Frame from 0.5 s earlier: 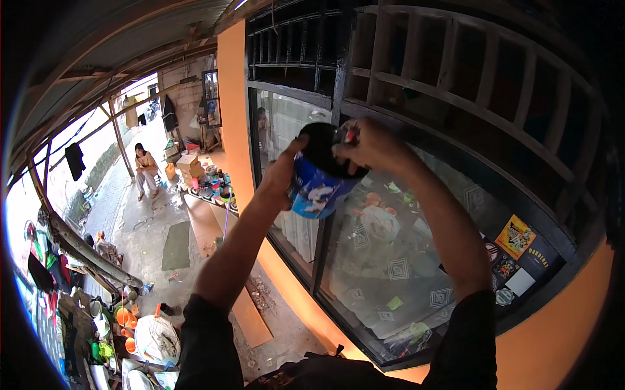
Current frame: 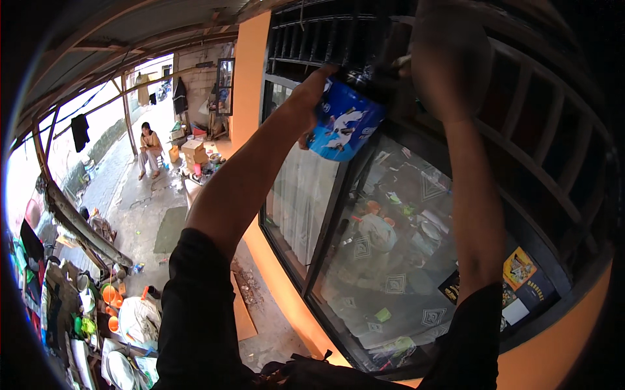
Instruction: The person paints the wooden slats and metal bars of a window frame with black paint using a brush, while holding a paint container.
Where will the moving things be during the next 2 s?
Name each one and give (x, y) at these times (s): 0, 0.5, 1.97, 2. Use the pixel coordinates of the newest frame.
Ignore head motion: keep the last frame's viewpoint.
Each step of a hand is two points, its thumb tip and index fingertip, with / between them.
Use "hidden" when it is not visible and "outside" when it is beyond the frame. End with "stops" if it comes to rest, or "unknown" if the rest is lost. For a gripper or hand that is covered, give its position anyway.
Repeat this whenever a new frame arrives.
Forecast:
blue paint can: (344, 117) (327, 143) (312, 174) (311, 175)
paintbrush with red handle: (389, 70) hidden (425, 12) (417, 19)
left hand: (337, 65)/(330, 91) (315, 93)/(313, 117) (294, 136)/(301, 159) (292, 139)/(299, 163)
right hand: (403, 43)/(410, 47) (395, 41)/(403, 41) (404, 8)/(413, 2) (401, 12)/(410, 6)

